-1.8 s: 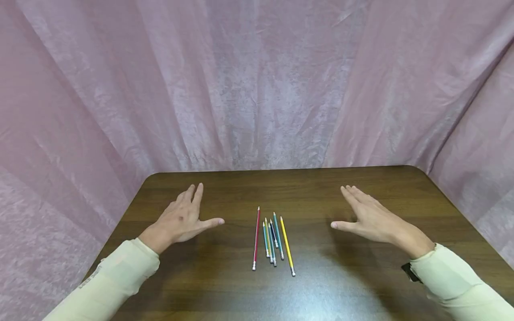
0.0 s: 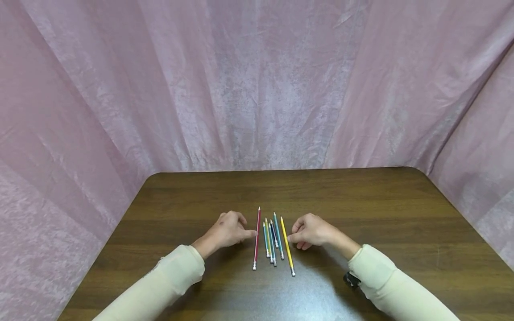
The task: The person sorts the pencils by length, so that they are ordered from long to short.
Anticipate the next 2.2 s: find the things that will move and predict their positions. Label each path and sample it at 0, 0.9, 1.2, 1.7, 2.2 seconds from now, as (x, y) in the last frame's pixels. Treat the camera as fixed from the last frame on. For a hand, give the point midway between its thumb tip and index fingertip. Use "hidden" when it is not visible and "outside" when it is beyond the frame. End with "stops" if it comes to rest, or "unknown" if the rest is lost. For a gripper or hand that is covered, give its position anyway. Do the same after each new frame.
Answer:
long red pencil: (257, 238) (257, 238) (256, 239) (252, 229) (247, 210)
long bright yellow pencil: (288, 246) (288, 246) (287, 246) (289, 231) (286, 214)
left hand: (249, 229) (256, 237) (255, 238) (251, 228) (245, 210)
right hand: (288, 238) (283, 242) (284, 242) (286, 227) (284, 211)

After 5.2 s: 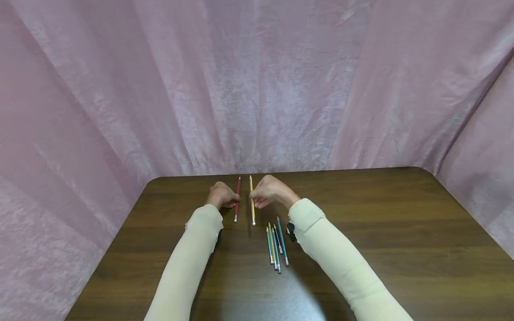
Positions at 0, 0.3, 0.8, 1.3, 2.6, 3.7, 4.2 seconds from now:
left hand: (236, 199) (236, 199) (237, 199) (237, 199) (234, 198) (245, 198) (253, 210)
right hand: (250, 198) (249, 198) (246, 198) (245, 199) (245, 199) (269, 190) (278, 201)

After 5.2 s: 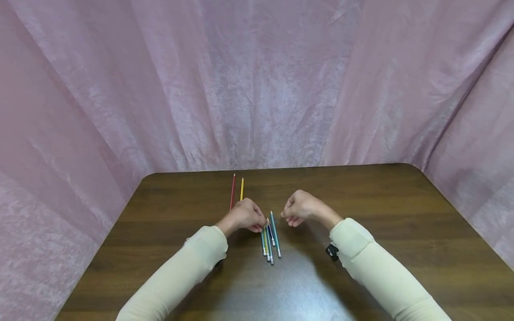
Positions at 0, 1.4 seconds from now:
left hand: (264, 223) (283, 226)
right hand: (281, 216) (297, 217)

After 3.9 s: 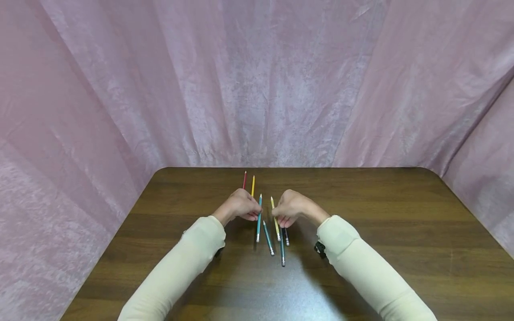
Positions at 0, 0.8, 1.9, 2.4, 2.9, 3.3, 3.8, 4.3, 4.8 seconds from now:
teal pencil: (259, 218) (263, 199) stops
medium pale yellow pencil: (275, 218) (276, 203) (274, 198) (274, 198) stops
left hand: (258, 211) (259, 194) stops
right hand: (273, 216) (275, 202) (272, 196) (272, 197) (271, 197) stops

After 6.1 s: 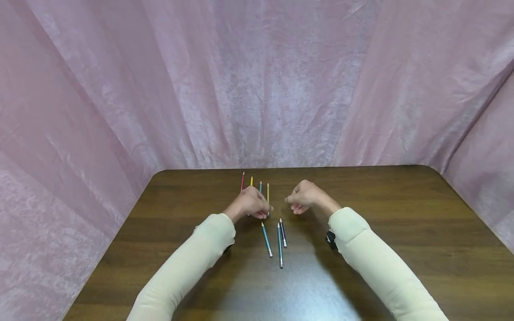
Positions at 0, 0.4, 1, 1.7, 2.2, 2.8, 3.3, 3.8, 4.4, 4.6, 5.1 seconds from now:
teal pencil: (280, 245) (280, 245) (283, 246) (259, 234) (245, 232) (248, 225) (259, 216) (268, 206) (275, 200) stops
short teal pencil: (267, 240) (267, 240) (267, 240) (267, 240) (267, 239) (268, 235) (285, 221) (289, 215) (296, 213) (298, 212) (300, 211)
left hand: (268, 210) (273, 226) (283, 235) (259, 224) (244, 221) (247, 214) (259, 206) (266, 198) (272, 193) (274, 191) (278, 191)
right hand: (286, 203) (291, 209) (299, 217) (283, 226) (262, 238) (265, 234) (282, 219) (286, 213) (294, 211) stops

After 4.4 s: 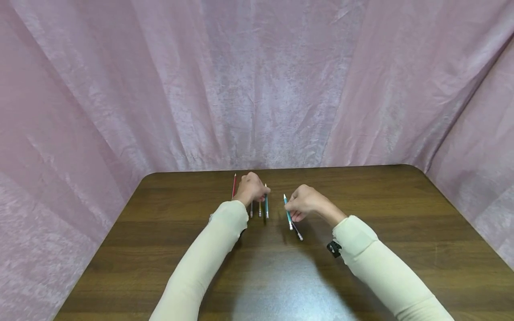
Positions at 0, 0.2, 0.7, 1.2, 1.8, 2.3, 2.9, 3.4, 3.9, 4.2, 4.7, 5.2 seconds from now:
short teal pencil: (288, 212) (289, 212) (291, 210) (295, 210) (294, 210) (291, 207) (288, 204) (286, 202) (281, 203) stops
right hand: (286, 210) (286, 209) (289, 209) (293, 208) (292, 208) (290, 206) (286, 203) (284, 201) (278, 201) (278, 200) (278, 200) (283, 199)

